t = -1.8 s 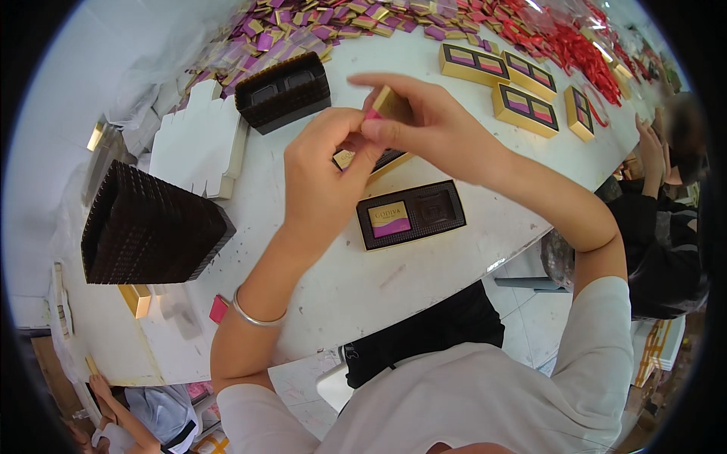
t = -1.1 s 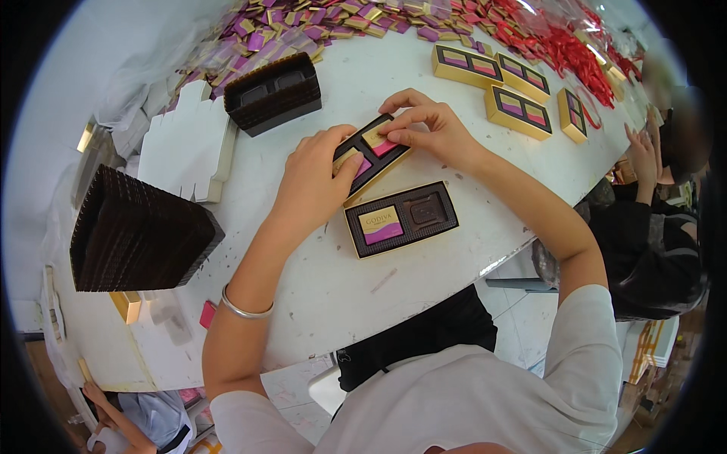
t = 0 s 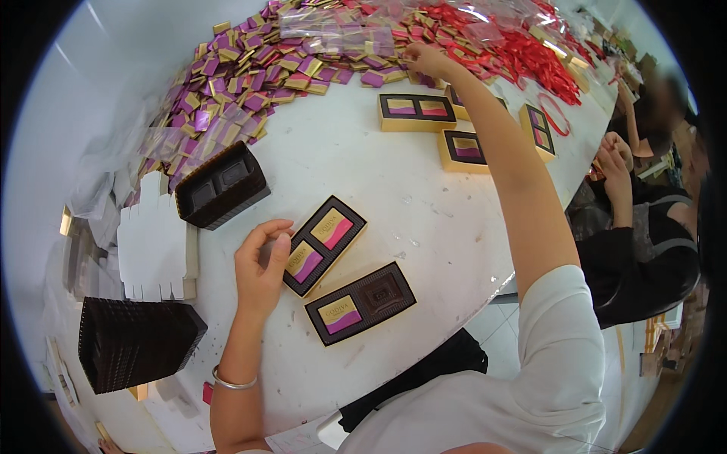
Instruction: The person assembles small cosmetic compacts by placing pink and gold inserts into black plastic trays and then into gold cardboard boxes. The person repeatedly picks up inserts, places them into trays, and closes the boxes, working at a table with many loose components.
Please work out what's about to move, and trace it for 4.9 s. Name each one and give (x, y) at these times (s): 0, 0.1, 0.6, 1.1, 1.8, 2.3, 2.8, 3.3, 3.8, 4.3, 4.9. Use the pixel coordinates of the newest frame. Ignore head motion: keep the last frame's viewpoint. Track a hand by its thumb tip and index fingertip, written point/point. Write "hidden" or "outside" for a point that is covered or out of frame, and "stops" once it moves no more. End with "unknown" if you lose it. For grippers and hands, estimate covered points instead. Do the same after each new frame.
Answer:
pink and gold square insert: hidden hidden (415, 257) (383, 287) (367, 267) hidden hidden hidden hidden hidden hidden
gold box with filled black tray: (320, 245) (320, 245) (320, 245) (320, 245) (334, 230) (413, 147) (432, 150) stops
gold box with filled black tray: (360, 303) (360, 303) (360, 303) (364, 302) (361, 289) (428, 177) (432, 173) (437, 173) (443, 188) stops
open gold cardboard box: hidden hidden hidden (129, 373) (129, 373) (129, 373) (129, 373) (138, 388) (260, 332) (319, 329) (316, 345)
open gold cardboard box: hidden hidden hidden (107, 367) (107, 367) (107, 367) (107, 367) (120, 382) (348, 359) (371, 249) (326, 272)
left hand: (285, 236)/(288, 225) (286, 236)/(289, 227) (297, 228)/(295, 218) (349, 273)/(350, 228) (341, 267)/(340, 223) (411, 160)/(407, 150) (105, 399)/(89, 398) (121, 381)/(114, 381) (314, 332)/(302, 335) (338, 346)/(346, 339) (239, 211)/(230, 203)
right hand: (405, 65)/(404, 55) (406, 67)/(405, 56) (412, 262)/(418, 242) (398, 307)/(391, 291) (372, 273)/(370, 258) (425, 176)/(419, 142) (448, 161)/(445, 129) (443, 177)/(446, 148) (375, 420)/(358, 407) (393, 264)/(372, 261) (257, 164)/(252, 159)

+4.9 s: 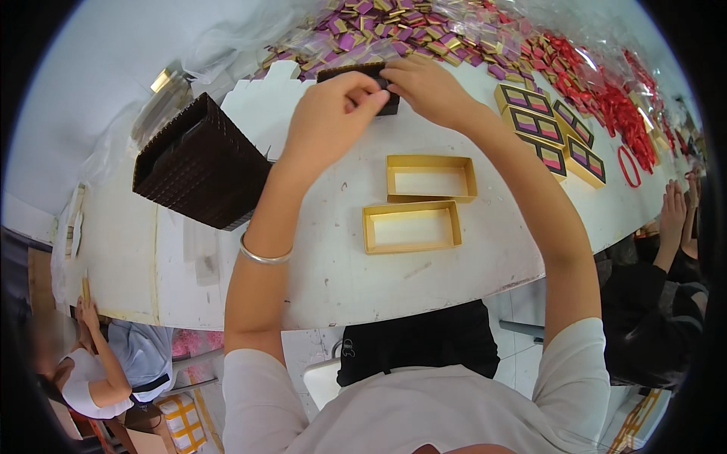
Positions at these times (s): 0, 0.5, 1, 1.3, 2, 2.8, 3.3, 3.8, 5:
open gold cardboard box: (411, 227) (411, 227) (411, 227) (411, 227) (411, 227) (411, 227) (411, 227) (411, 227) (396, 226)
open gold cardboard box: (431, 178) (431, 178) (431, 178) (433, 186) (423, 171) (419, 163) stops
dark plastic two-slot tray: (359, 79) (404, 59) (439, 146) (449, 170) (425, 157) (420, 153) stops
dark plastic two-slot tray: hidden hidden (366, 81) (366, 81) (366, 81) (366, 81) (368, 59) (437, 175) (393, 213)
left hand: (382, 103)/(372, 96) (374, 110)/(367, 45) (418, 177)/(407, 135) (413, 204)/(416, 145) (401, 185)/(405, 143) (404, 175)/(395, 129) (376, 116)/(374, 52) (386, 218)/(400, 145) (374, 242)/(388, 187)
right hand: (397, 86)/(394, 81) (444, 69)/(441, 76) (476, 164)/(456, 132) (482, 177)/(466, 158) (469, 158)/(453, 150) (430, 100)/(418, 85) (404, 71)/(411, 70) (476, 194)/(458, 153) (447, 238)/(433, 218)

